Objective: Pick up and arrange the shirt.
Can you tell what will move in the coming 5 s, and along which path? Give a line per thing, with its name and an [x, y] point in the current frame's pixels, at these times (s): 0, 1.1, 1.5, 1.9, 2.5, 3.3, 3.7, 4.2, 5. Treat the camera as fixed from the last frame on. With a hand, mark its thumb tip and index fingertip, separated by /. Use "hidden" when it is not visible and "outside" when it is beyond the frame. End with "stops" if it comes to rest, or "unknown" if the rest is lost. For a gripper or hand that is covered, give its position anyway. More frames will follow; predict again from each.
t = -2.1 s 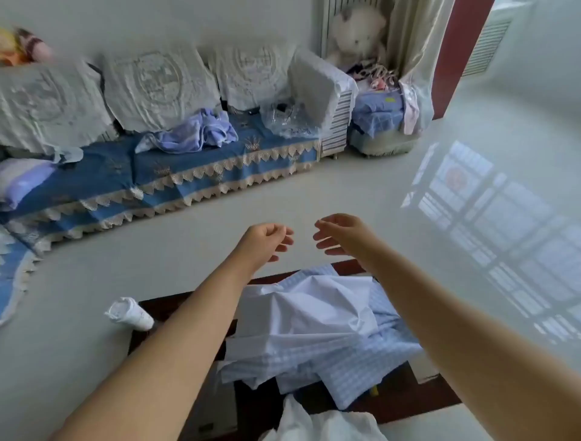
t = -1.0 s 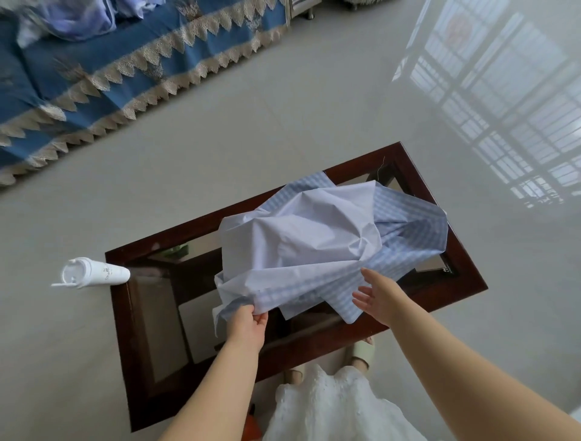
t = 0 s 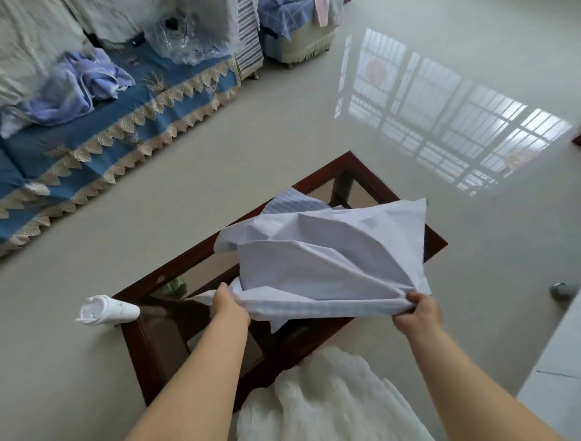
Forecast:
light blue checked shirt: [327, 259] [513, 436] outside outside outside outside outside outside outside
left hand: [236, 288]/[231, 296] outside outside outside outside outside outside outside outside
right hand: [398, 295]/[402, 282] outside outside outside outside outside outside outside outside

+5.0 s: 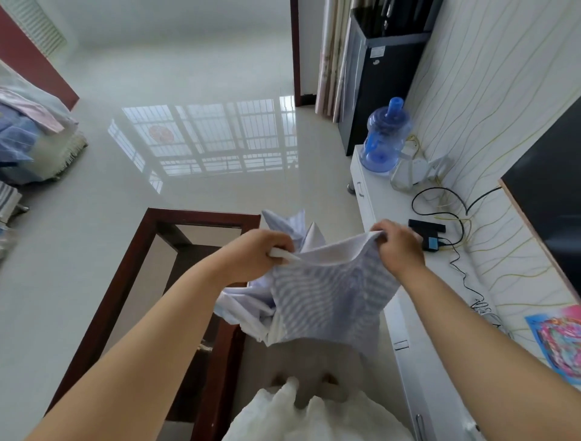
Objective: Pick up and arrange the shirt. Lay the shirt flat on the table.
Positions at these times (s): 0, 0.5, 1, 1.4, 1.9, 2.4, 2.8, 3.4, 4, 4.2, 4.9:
light blue checked shirt: [318, 296] [319, 332] [304, 349] [294, 335] [287, 334] [286, 333] [287, 325] [282, 341] [300, 330] [300, 314] [299, 294]
left hand: [281, 257]/[291, 259] [277, 277]/[280, 284] [264, 297]/[265, 300] [226, 303]/[231, 301] [272, 274]/[258, 274] [275, 274]/[262, 281] [276, 275]/[267, 281] [295, 254]/[294, 262] [306, 284]/[290, 244] [284, 266]/[269, 263] [284, 228]/[254, 237]
right hand: [380, 238]/[370, 236] [300, 266]/[291, 273] [294, 281]/[286, 280] [301, 254]/[295, 253] [267, 256]/[293, 244] [315, 217]/[320, 222] [328, 215]/[328, 220] [294, 244]/[301, 242] [330, 216]/[333, 220] [330, 208]/[334, 187] [337, 179]/[335, 181]

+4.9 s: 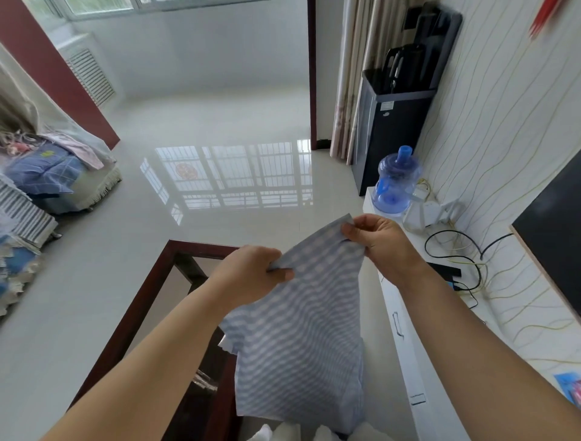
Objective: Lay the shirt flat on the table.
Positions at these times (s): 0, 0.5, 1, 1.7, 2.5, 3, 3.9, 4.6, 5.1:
light blue checked shirt: [304, 332] [305, 336] [305, 343] [321, 310] [361, 262] [329, 261] [324, 240] [320, 256] [317, 280]
left hand: [293, 267]/[265, 274] [285, 283]/[269, 293] [290, 284]/[276, 296] [283, 252]/[271, 261] [290, 225]/[267, 230] [270, 183]/[263, 186] [245, 113]/[241, 119] [247, 129]/[246, 139] [331, 162]/[325, 171]
right hand: [341, 225]/[340, 226] [336, 231]/[338, 226] [343, 227]/[346, 226] [375, 143]/[383, 143] [507, 103]/[509, 108] [494, 139]/[499, 143] [526, 90]/[531, 98] [476, 146]/[478, 150] [337, 208]/[344, 211]

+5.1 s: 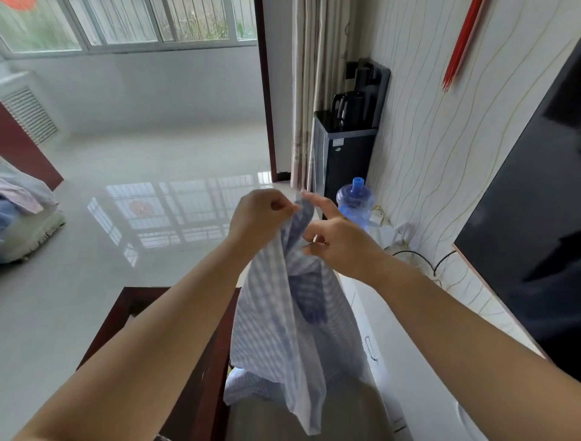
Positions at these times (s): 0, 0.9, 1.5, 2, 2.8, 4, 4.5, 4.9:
light blue checked shirt: [290, 318] [313, 314] [330, 305] [330, 312] [319, 315] [324, 316] [328, 310] [317, 294]
left hand: [294, 203]/[290, 212] [309, 297]/[290, 267] [216, 250]/[221, 250] [259, 258]/[257, 262] [254, 250]/[255, 235] [262, 297]/[257, 259] [206, 229]/[216, 228] [206, 172]/[213, 171]
right hand: [303, 247]/[310, 249] [311, 187]/[311, 193] [411, 195]/[408, 193] [406, 200]/[402, 204] [376, 200]/[377, 205] [383, 200]/[379, 206] [426, 206]/[422, 204] [444, 207]/[437, 206]

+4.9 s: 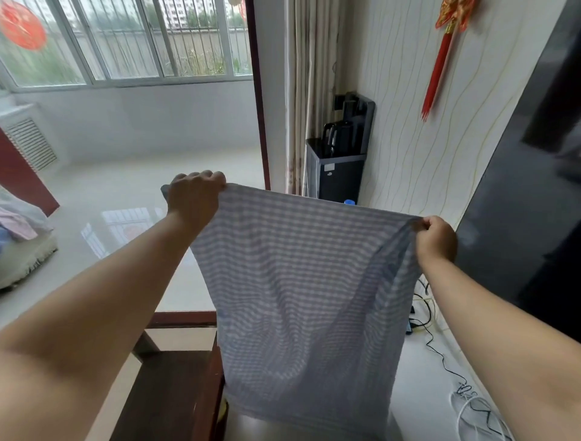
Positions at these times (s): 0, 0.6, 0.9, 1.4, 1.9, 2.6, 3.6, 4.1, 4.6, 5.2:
light blue checked shirt: [309, 309] [317, 307] [320, 327] [312, 314] [305, 304] [296, 341] [306, 306] [315, 302] [320, 305] [336, 327]
left hand: [205, 195]/[211, 194] [233, 185]/[215, 189] [250, 240]/[228, 227] [213, 213]/[203, 213] [222, 177]/[214, 185] [304, 217]/[305, 219] [267, 306]/[268, 307] [257, 317]/[251, 312] [245, 362]/[241, 369] [339, 245]/[322, 209]
right hand: [423, 225]/[418, 224] [443, 233]/[438, 233] [441, 244]/[435, 244] [428, 235]/[423, 232] [427, 234]/[422, 235] [303, 238]/[289, 241] [336, 151]/[332, 151] [368, 142]/[363, 146] [377, 144]/[374, 147] [352, 204]/[344, 206]

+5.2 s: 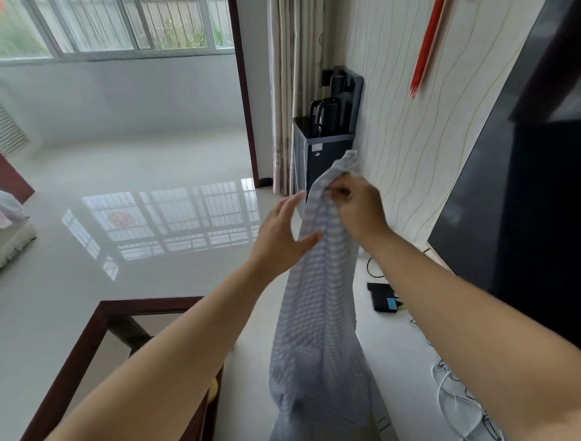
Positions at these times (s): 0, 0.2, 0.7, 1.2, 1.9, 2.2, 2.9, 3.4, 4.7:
light blue checked shirt: [318, 314] [318, 328] [317, 315] [291, 354] [288, 370] [281, 366] [272, 369] [270, 371] [279, 347]
left hand: [320, 230]/[303, 192] [322, 204]/[319, 193] [251, 220]/[253, 217] [300, 247]/[307, 254] [288, 259]/[289, 246] [280, 267]/[289, 254] [265, 267]/[270, 264] [272, 263]/[266, 256] [261, 313]/[251, 285]
right hand: [334, 187]/[325, 188] [322, 207]/[313, 209] [386, 194]/[382, 199] [300, 234]/[303, 236] [290, 236]/[294, 234] [288, 245]/[293, 243] [274, 255]/[276, 258] [277, 260]/[274, 261] [281, 229]/[284, 244]

